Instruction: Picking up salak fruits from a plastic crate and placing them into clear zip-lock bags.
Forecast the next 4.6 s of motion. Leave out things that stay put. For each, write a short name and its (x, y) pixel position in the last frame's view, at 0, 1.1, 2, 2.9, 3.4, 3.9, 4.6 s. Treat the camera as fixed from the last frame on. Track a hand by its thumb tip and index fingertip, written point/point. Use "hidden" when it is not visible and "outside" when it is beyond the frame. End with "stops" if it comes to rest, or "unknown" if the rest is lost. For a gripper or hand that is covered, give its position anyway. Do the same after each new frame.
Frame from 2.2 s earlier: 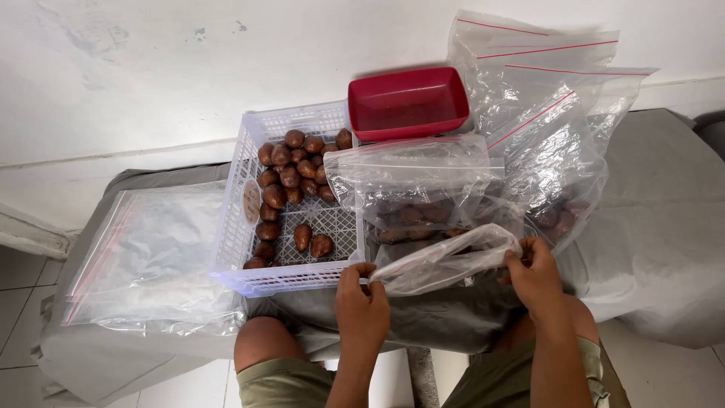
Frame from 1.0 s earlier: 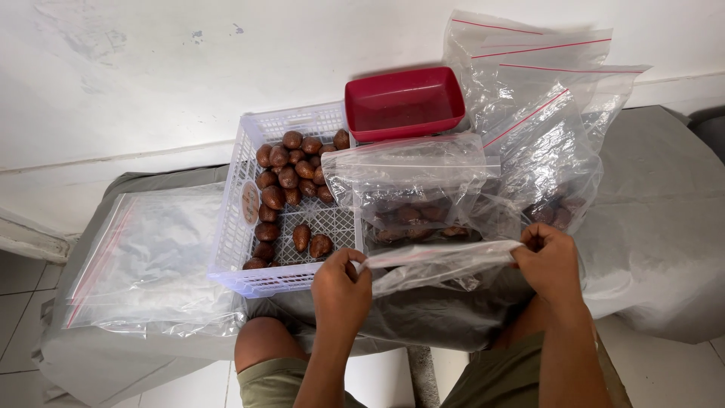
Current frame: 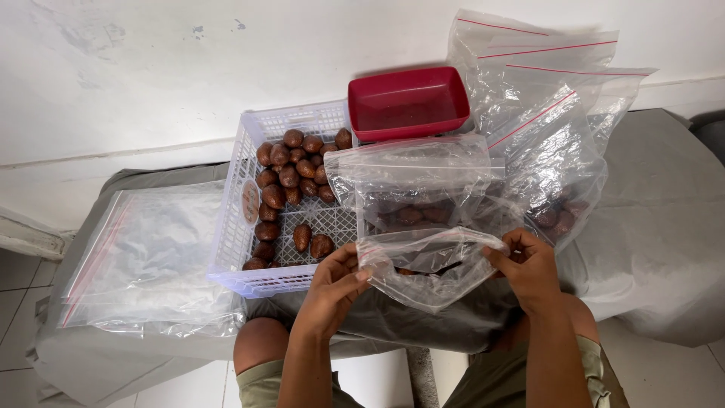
clear zip-lock bag of salak fruits: (428, 267) (428, 262) (429, 253) (418, 257) (427, 262) (419, 256) (415, 268)
left hand: (367, 269)/(371, 251) (348, 243)/(363, 234) (341, 276)/(335, 280) (339, 273)/(336, 276) (379, 286)/(378, 270) (327, 288)/(328, 282) (332, 268)/(337, 263)
right hand: (489, 248)/(500, 253) (500, 258)/(483, 241) (515, 244)/(524, 241) (496, 257)/(497, 241) (485, 251)/(491, 253) (507, 259)/(514, 249) (490, 295)/(484, 280)

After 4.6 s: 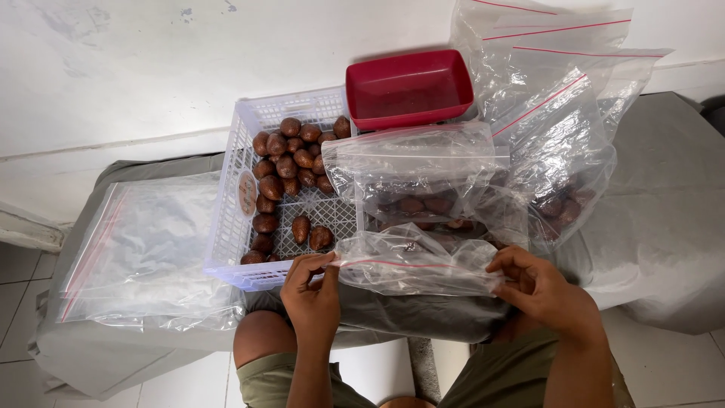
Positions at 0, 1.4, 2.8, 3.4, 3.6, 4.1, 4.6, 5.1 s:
clear zip-lock bag of salak fruits: (417, 262) (431, 252) (426, 260) (438, 252) (439, 253) (433, 253) stops
left hand: (332, 263)/(336, 258) (334, 266)/(341, 258) (347, 263)/(347, 263) (347, 273)/(357, 266) (352, 277)/(358, 265) (341, 272)/(346, 268) (333, 270)/(332, 265) (332, 272)/(327, 261)
right hand: (494, 288)/(487, 273) (536, 266)/(533, 260) (496, 270)/(499, 262) (550, 245)/(550, 250) (551, 249)/(549, 251) (516, 254)/(523, 255) (543, 273)/(533, 256) (535, 266)/(537, 258)

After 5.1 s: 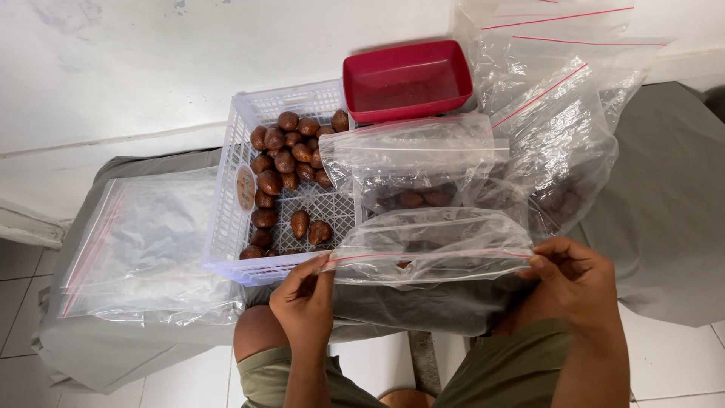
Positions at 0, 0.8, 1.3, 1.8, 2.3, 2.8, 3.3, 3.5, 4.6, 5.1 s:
clear zip-lock bag of salak fruits: (431, 248) (442, 250) (438, 243) (440, 245) (440, 245) (445, 251) (443, 252) (444, 252) (450, 243) (450, 242)
left hand: (330, 267)/(325, 255) (352, 270)/(349, 261) (347, 263)/(345, 258) (345, 273)/(347, 271) (335, 281)/(343, 273) (353, 285)/(345, 265) (367, 270)/(372, 267) (361, 260)/(367, 264) (371, 263)/(370, 260) (378, 267)/(371, 260)
right hand: (534, 260)/(537, 252) (547, 232)/(562, 245) (544, 232)/(552, 244) (544, 236)/(540, 227) (545, 243)/(547, 233) (571, 240)/(567, 231) (427, 284)/(447, 226) (439, 236)/(450, 246) (399, 263)/(395, 248) (402, 262)/(419, 264)

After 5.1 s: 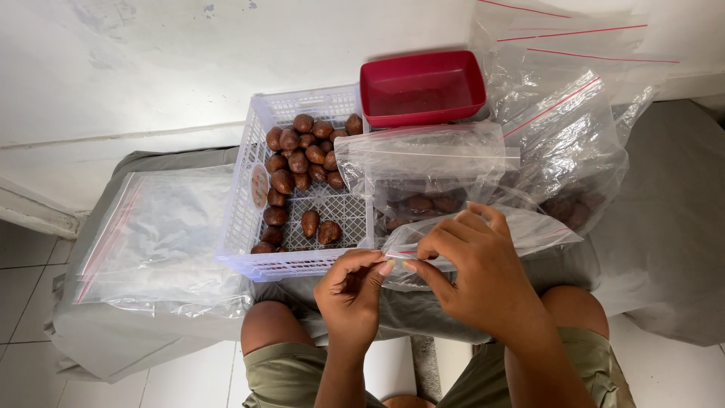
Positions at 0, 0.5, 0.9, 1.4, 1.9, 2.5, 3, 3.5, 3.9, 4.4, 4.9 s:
left hand: (388, 265)/(381, 258) (398, 264)/(397, 259) (399, 264)/(395, 259) (386, 262)/(386, 257) (386, 262)/(384, 261) (391, 264)/(391, 263) (387, 264)/(387, 259) (385, 263)/(384, 265) (370, 252)/(371, 259) (380, 254)/(376, 258) (381, 250)/(376, 252)
right hand: (412, 261)/(428, 263) (398, 257)/(408, 246) (414, 252)/(408, 260) (393, 257)/(391, 234) (403, 261)/(403, 264) (411, 254)/(406, 265) (403, 263)/(407, 265) (402, 259)/(405, 267) (398, 253)/(397, 262) (405, 246)/(403, 257) (422, 235)/(418, 249)

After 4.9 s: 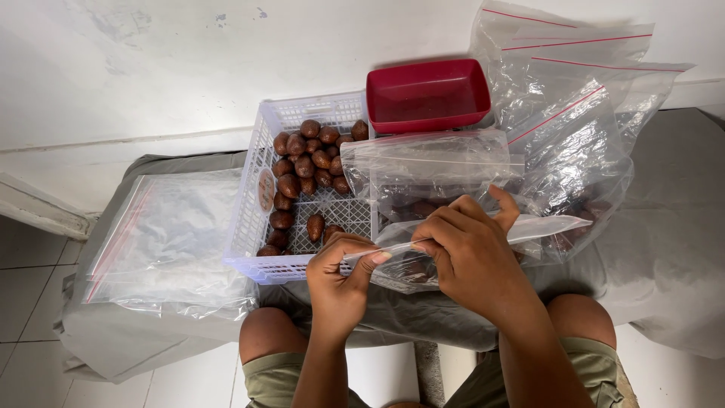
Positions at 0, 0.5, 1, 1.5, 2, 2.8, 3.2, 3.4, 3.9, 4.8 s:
clear zip-lock bag of salak fruits: (451, 250) (443, 251) (441, 254) (436, 257) (435, 257) (443, 261) stops
left hand: (384, 251)/(379, 254) (380, 255)/(377, 250) (398, 262)/(392, 240) (401, 255)/(404, 254) (405, 250)/(414, 252) (417, 250)/(427, 250) (405, 249)/(427, 256) (414, 246)/(433, 254) (429, 245)/(432, 257) (427, 248)/(424, 253)
right hand: (425, 237)/(421, 251) (430, 237)/(428, 250) (420, 244)/(419, 255) (437, 238)/(430, 261) (442, 244)/(438, 257) (470, 238)/(464, 255) (467, 240)/(470, 255) (445, 245)/(457, 255) (459, 248)/(464, 247) (461, 249)/(455, 250)

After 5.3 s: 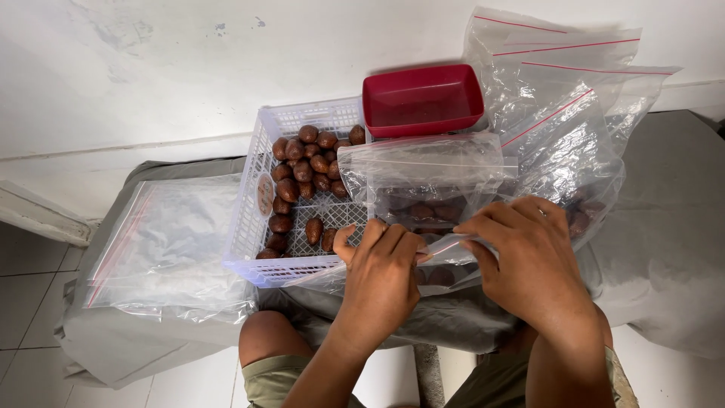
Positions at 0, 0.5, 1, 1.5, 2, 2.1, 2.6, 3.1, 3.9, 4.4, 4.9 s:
left hand: (394, 263)/(418, 259) (381, 273)/(408, 248) (387, 251)/(413, 248) (380, 251)/(410, 251) (396, 245)/(415, 246) (398, 240)/(405, 248) (391, 248)/(398, 256) (391, 250)/(392, 260) (393, 258)/(388, 262) (390, 261)/(389, 271) (383, 259)/(386, 267)
right hand: (471, 243)/(462, 236) (467, 235)/(459, 235) (448, 237)/(435, 250) (451, 232)/(445, 251) (450, 233)/(442, 251) (461, 228)/(454, 243) (445, 242)/(444, 250) (442, 241)/(441, 249) (423, 247)/(420, 256) (410, 253)/(404, 260) (416, 252)/(414, 259)

